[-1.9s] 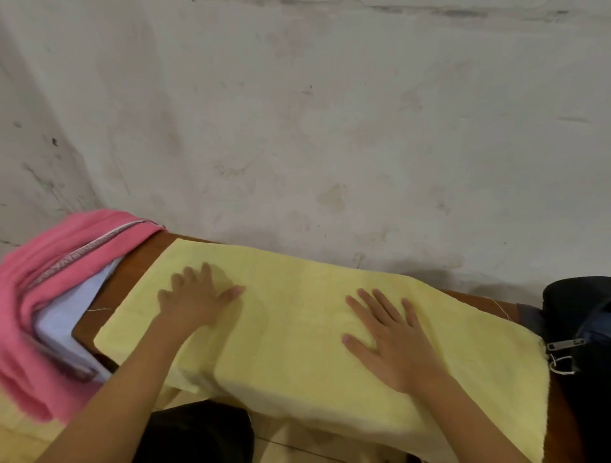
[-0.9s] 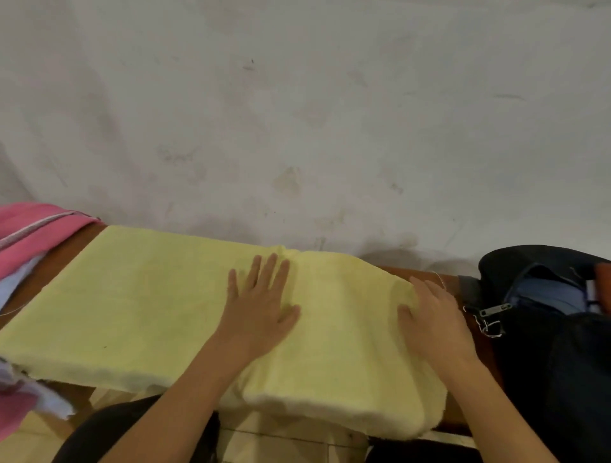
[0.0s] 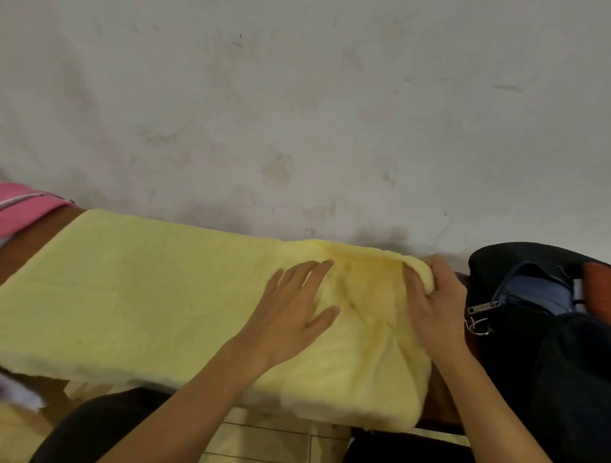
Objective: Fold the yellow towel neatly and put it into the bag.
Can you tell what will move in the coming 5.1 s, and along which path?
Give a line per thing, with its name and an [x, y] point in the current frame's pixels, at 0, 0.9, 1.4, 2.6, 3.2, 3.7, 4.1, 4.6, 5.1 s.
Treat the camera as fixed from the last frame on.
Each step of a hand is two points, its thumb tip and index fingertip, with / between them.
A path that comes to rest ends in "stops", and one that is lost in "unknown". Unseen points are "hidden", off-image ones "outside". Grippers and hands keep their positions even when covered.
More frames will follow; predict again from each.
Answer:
left hand: [340, 304]/[334, 257] [338, 342]/[342, 272] [338, 342]/[340, 278] [319, 337]/[327, 283] [320, 336]/[326, 286] [321, 337]/[327, 287] [319, 337]/[327, 289] [338, 343]/[342, 296] [295, 315]/[286, 267]
right hand: [403, 268]/[411, 282] [382, 289]/[380, 313] [441, 264]/[436, 287] [393, 320]/[414, 297] [401, 346]/[411, 345] [441, 324]/[449, 338] [419, 351]/[429, 358] [402, 339]/[418, 316] [389, 331]/[411, 301]

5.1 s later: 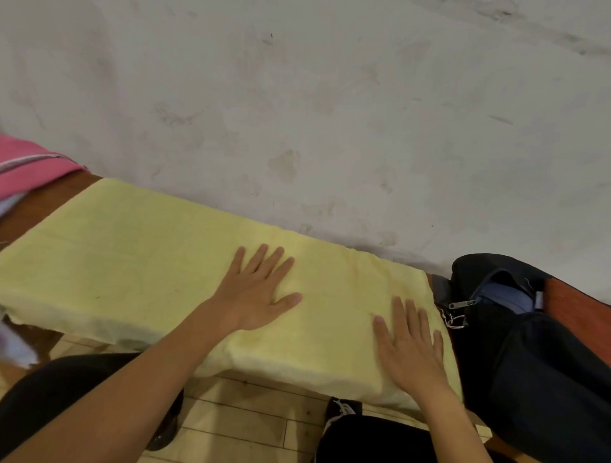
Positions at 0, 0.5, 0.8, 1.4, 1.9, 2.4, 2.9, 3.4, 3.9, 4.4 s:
left hand: [301, 293]/[292, 253] [282, 286]/[263, 246] [269, 281]/[251, 241] [151, 256]/[98, 233] [150, 249]/[108, 220] [164, 249]/[136, 220] [183, 250]/[151, 220] [238, 279]/[216, 236] [221, 236]/[201, 213] [162, 202]/[147, 186]
right hand: [379, 318]/[399, 295] [343, 304]/[361, 272] [335, 308]/[354, 278] [264, 305]/[279, 267] [256, 311]/[273, 269] [257, 302]/[271, 263] [270, 283]/[276, 256] [264, 284]/[283, 253] [259, 286]/[283, 253] [257, 285]/[281, 252]

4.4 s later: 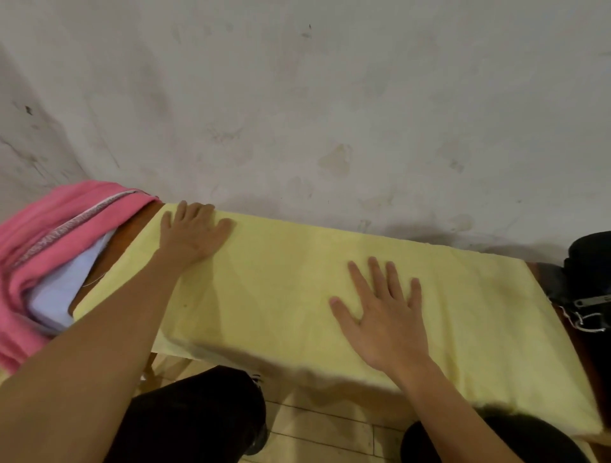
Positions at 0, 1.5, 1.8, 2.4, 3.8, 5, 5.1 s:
yellow towel: [323, 304] [326, 306] [323, 308] [323, 309] [382, 318] [410, 313] [393, 309]
left hand: [228, 220]/[212, 206] [292, 278]/[269, 285] [143, 277]/[129, 268] [126, 284]/[116, 289] [352, 308]/[361, 261] [486, 345]/[451, 313] [450, 329]/[418, 303]
right hand: [336, 298]/[354, 258] [371, 278]/[363, 261] [351, 283]/[349, 272] [324, 276]/[316, 267] [356, 229]/[360, 202] [485, 249]/[501, 255] [484, 254]/[503, 259]

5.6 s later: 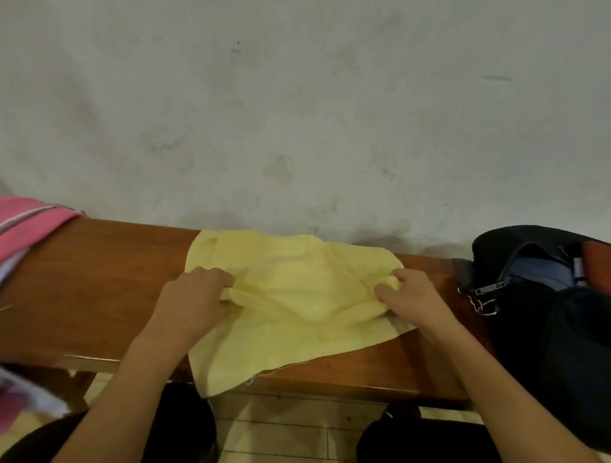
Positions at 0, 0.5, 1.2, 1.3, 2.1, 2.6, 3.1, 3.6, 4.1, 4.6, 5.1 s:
yellow towel: [296, 298] [290, 303] [295, 309] [295, 308] [301, 307] [299, 312] [301, 319] [300, 319] [297, 316] [294, 300] [286, 301]
left hand: [239, 297]/[238, 291] [201, 305]/[217, 297] [202, 321]/[202, 311] [205, 336]/[186, 322] [210, 355]/[218, 363] [209, 373]/[212, 386] [181, 371]/[184, 375] [194, 388]/[202, 384] [163, 392]/[168, 372] [122, 343]/[134, 319] [131, 341]/[129, 317]
right hand: [378, 290]/[382, 294] [378, 290]/[386, 301] [405, 285]/[407, 291] [405, 285]/[407, 294] [409, 307]/[421, 297] [405, 332]/[420, 344] [423, 335]/[424, 342] [435, 335]/[430, 331] [428, 346]/[427, 340] [460, 316]/[450, 301] [458, 325]/[446, 302]

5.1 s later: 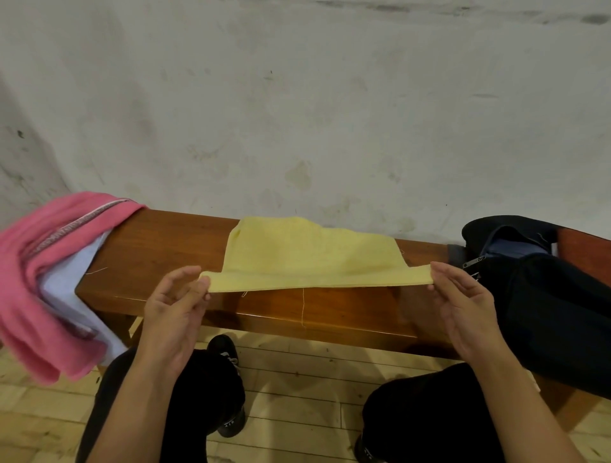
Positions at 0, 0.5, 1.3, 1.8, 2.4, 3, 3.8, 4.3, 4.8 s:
yellow towel: [313, 256] [314, 268] [321, 186] [334, 192] [328, 237] [322, 275] [319, 288] [319, 288] [322, 277]
left hand: [207, 280]/[204, 265] [224, 313]/[226, 287] [173, 111]/[178, 101] [192, 53]/[197, 59] [213, 202]/[223, 204] [228, 240]/[234, 244] [235, 244]/[240, 251] [232, 245]/[235, 253] [234, 225]/[237, 229]
right hand: [438, 274]/[432, 262] [421, 281]/[423, 270] [482, 124]/[464, 139] [488, 66]/[477, 94] [440, 211]/[438, 228] [404, 254]/[399, 264] [407, 258]/[406, 269] [410, 257]/[407, 267] [412, 240]/[410, 253]

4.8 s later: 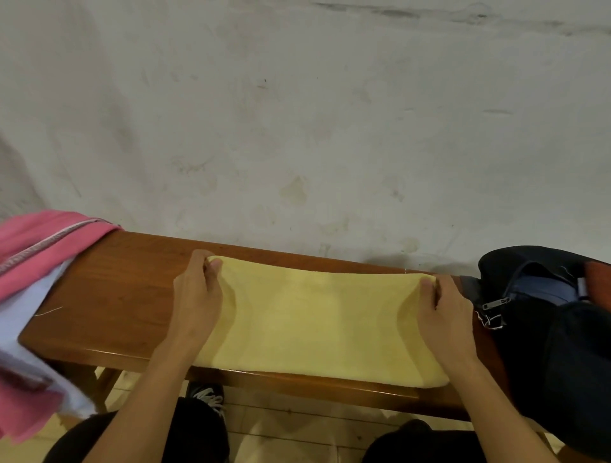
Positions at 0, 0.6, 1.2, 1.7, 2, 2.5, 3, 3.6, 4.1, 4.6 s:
yellow towel: [321, 323] [322, 318] [322, 318] [321, 318] [322, 321] [320, 321] [319, 249] [314, 308] stops
left hand: [217, 259]/[221, 262] [232, 260]/[233, 263] [233, 266]/[233, 264] [225, 261]/[235, 267] [230, 266]/[235, 269] [225, 260]/[231, 263] [198, 238]/[205, 231] [239, 352]/[230, 333] [255, 346]/[256, 332] [254, 344]/[251, 349]
right hand: [426, 278]/[423, 292] [410, 278]/[410, 289] [410, 286]/[409, 284] [417, 281]/[410, 278] [415, 288]/[409, 279] [420, 283]/[414, 281] [442, 269]/[432, 257] [403, 333]/[412, 333] [384, 348]/[385, 342] [385, 346]/[375, 342]

